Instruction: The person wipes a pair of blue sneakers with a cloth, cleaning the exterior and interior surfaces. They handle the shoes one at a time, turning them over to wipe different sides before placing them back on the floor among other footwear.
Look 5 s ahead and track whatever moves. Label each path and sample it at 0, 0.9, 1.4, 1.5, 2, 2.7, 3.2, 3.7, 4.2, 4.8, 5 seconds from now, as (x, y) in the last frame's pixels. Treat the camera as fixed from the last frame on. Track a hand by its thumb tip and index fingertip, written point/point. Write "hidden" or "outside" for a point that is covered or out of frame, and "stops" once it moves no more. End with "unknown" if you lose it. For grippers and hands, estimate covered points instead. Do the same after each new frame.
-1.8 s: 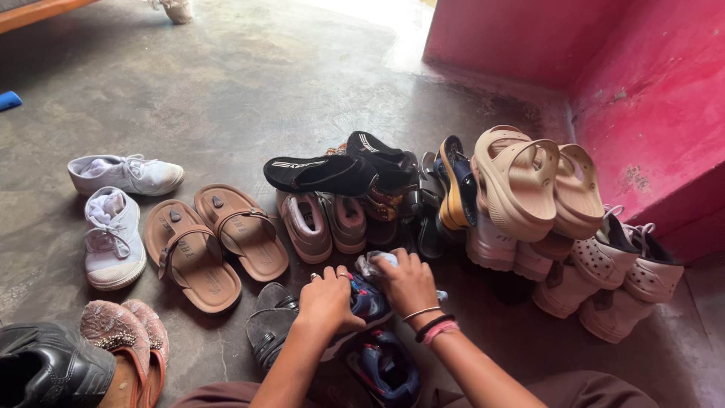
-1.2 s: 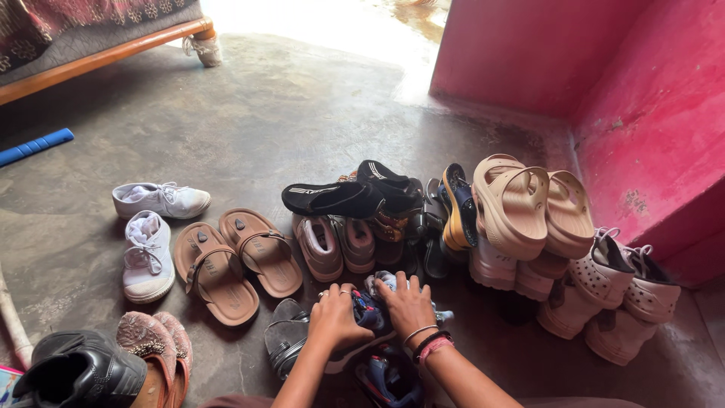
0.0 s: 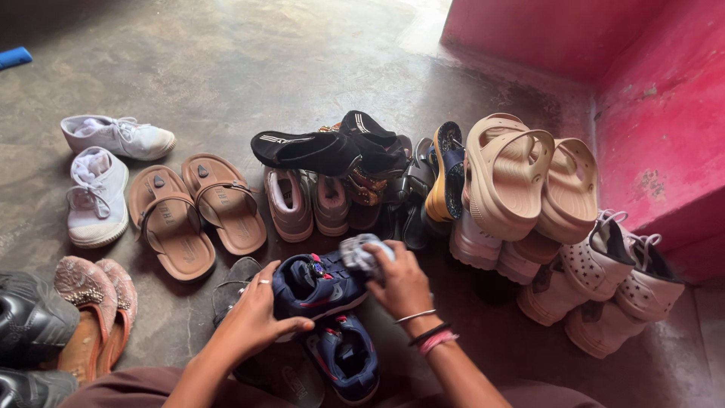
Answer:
navy blue sneaker with white sole: (319, 286) (326, 281) (325, 283) (325, 272) (330, 274) (330, 273) (327, 276) (328, 271) (325, 266) (319, 264) (325, 269)
pale blue patterned cloth: (362, 253) (375, 249) (369, 251) (375, 246) (364, 245) (374, 249) (365, 251) (370, 248) (374, 247) (368, 275) (404, 275)
left hand: (313, 326)/(277, 255) (315, 311)/(285, 258) (312, 307)/(292, 265) (305, 299)/(297, 248) (302, 289)/(319, 275) (300, 288)/(317, 274) (303, 289)/(317, 276) (295, 289)/(315, 270) (293, 291)/(313, 260) (300, 291)/(315, 258) (297, 286)/(316, 264)
right hand: (371, 284)/(366, 246) (379, 279)/(375, 239) (375, 279)/(369, 242) (379, 271)/(376, 235) (373, 275)/(362, 238) (374, 278)/(365, 241) (368, 280)/(355, 240) (370, 276)/(360, 239) (372, 273)/(365, 235) (391, 311)/(365, 267) (418, 305)/(411, 253)

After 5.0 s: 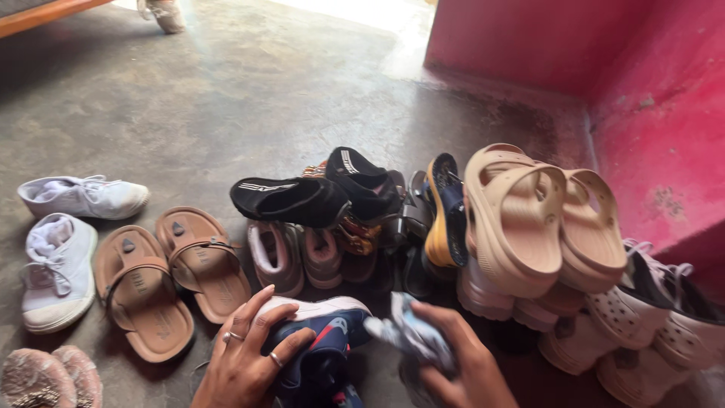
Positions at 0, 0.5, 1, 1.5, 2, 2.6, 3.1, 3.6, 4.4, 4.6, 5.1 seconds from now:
navy blue sneaker with white sole: (319, 337) (336, 339) (338, 349) (325, 295) (325, 321) (323, 318) (329, 313) (314, 345) (298, 350) (307, 349) (302, 353)
pale blue patterned cloth: (410, 337) (392, 314) (391, 307) (299, 319) (401, 340) (380, 350) (344, 361) (391, 344) (342, 340) (359, 320) (349, 310)
left hand: (288, 360)/(309, 333) (299, 368)/(316, 327) (306, 397)/(315, 317) (310, 360)/(263, 290) (315, 348)/(274, 301) (329, 332)/(284, 304) (325, 336)/(286, 309) (290, 388)/(272, 323) (269, 403)/(269, 324) stops
right hand: (430, 372)/(416, 311) (395, 345)/(384, 297) (394, 307)/(400, 273) (311, 364)/(282, 339) (429, 379)/(391, 346) (400, 383)/(392, 337) outside/(335, 363) (408, 337)/(401, 308) outside/(328, 329) (363, 356)/(353, 301) (344, 361)/(354, 292)

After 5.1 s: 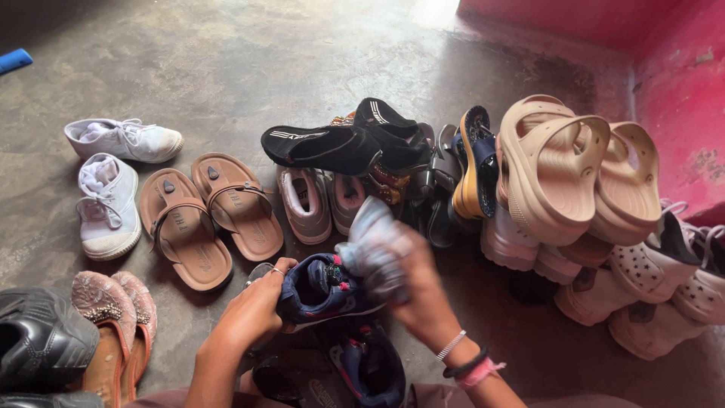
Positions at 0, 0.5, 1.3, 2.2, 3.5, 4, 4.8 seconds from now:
pale blue patterned cloth: (374, 249) (364, 262) (338, 292) (353, 275) (364, 254) (366, 263) (351, 269)
left hand: (292, 330)/(295, 265) (291, 336)/(293, 267) (292, 335)/(291, 266) (343, 304)/(304, 224) (318, 307)/(316, 259) (308, 303)/(317, 263) (319, 309)/(312, 257)
right hand: (369, 296)/(380, 232) (362, 301)/(351, 261) (355, 335)/(329, 290) (359, 327)/(343, 289) (379, 285)/(349, 253) (379, 291)/(350, 268) (366, 298)/(339, 271)

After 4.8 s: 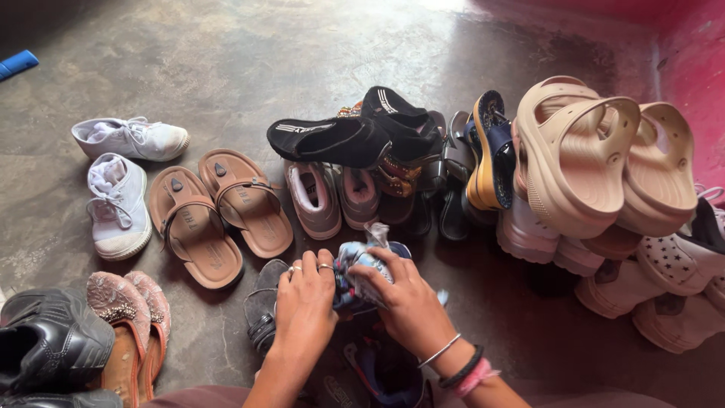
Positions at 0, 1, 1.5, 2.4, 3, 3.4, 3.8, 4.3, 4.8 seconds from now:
navy blue sneaker with white sole: (347, 290) (354, 285) (340, 277) (339, 272) (336, 280) (352, 278) (344, 283) (353, 285) (353, 282)
pale blue patterned cloth: (362, 265) (367, 259) (366, 260) (370, 264) (366, 279) (459, 279) (412, 281) (437, 273) (409, 264)
left hand: (330, 305)/(322, 254) (352, 319)/(366, 236) (356, 316)/(308, 229) (343, 310)/(309, 238) (320, 332)/(295, 246) (338, 304)/(313, 254) (335, 258)/(318, 265) (348, 266)/(318, 263) (352, 259)/(318, 265)
right hand: (378, 295)/(350, 268) (380, 296)/(359, 259) (378, 299)/(351, 263) (367, 311)/(348, 280) (377, 321)/(357, 267) (452, 313)/(457, 257) (408, 329)/(423, 249) (452, 297)/(449, 245) (405, 279)/(413, 225)

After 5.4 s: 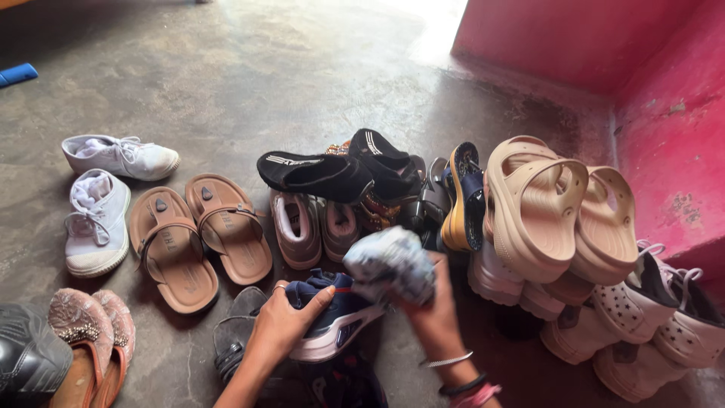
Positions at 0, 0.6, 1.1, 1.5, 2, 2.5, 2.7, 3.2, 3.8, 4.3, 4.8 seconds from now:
navy blue sneaker with white sole: (333, 315) (321, 318) (317, 318) (327, 319) (345, 318) (349, 323) (351, 324) (355, 312) (340, 311) (358, 309) (342, 308)
pale blue patterned cloth: (390, 265) (365, 295) (356, 292) (365, 286) (394, 284) (394, 289) (394, 288) (394, 289) (386, 322) (406, 282) (378, 289)
left hand: (329, 293)/(298, 298) (326, 291)/(296, 296) (325, 289)/(288, 282) (326, 292)/(293, 286) (357, 315)/(312, 286) (359, 348)/(323, 288) (355, 360)/(319, 295) (348, 357)/(343, 286) (301, 325)/(345, 294) (310, 321)/(355, 301) (311, 319)/(352, 302)
right hand: (381, 290)/(408, 260) (373, 315)/(389, 285) (330, 337)/(347, 288) (359, 323)/(362, 276) (390, 314)/(391, 274) (391, 320)/(392, 278) (391, 321)/(390, 280) (390, 319)/(388, 277) (401, 365)/(375, 306) (409, 311)/(404, 265) (386, 328)/(374, 278)

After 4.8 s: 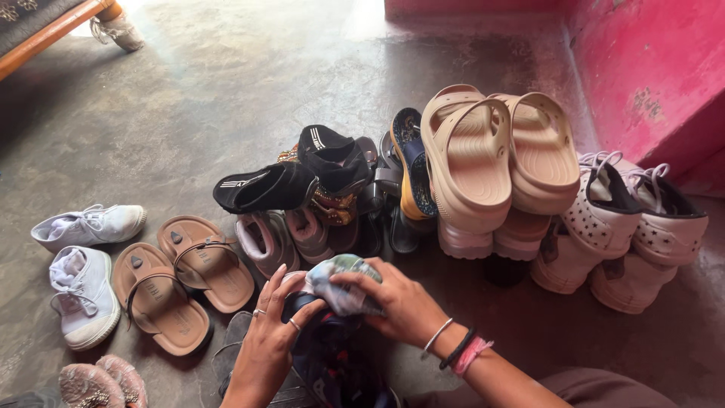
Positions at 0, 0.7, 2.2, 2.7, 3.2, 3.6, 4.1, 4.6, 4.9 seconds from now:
navy blue sneaker with white sole: (317, 311) (323, 310) (329, 281) (367, 318) (330, 291) (322, 298) (288, 277) (295, 270) (289, 269)
pale blue patterned cloth: (344, 283) (348, 276) (346, 256) (379, 257) (330, 243) (310, 273) (346, 281) (368, 294) (310, 282)
left hand: (290, 329)/(324, 302) (286, 328)/(318, 290) (352, 307)/(307, 260) (412, 347)/(408, 333) (353, 311)/(305, 266) (339, 305)/(291, 258) (299, 285)/(252, 269) (274, 272)/(252, 267) (258, 278)/(257, 266)
right hand: (364, 318)/(334, 275) (369, 314)/(342, 266) (356, 280)/(349, 243) (372, 266)/(367, 250) (341, 278)/(321, 248) (325, 303)/(299, 281) (351, 309)/(340, 287) (362, 312)/(355, 291) (322, 312)/(307, 276)

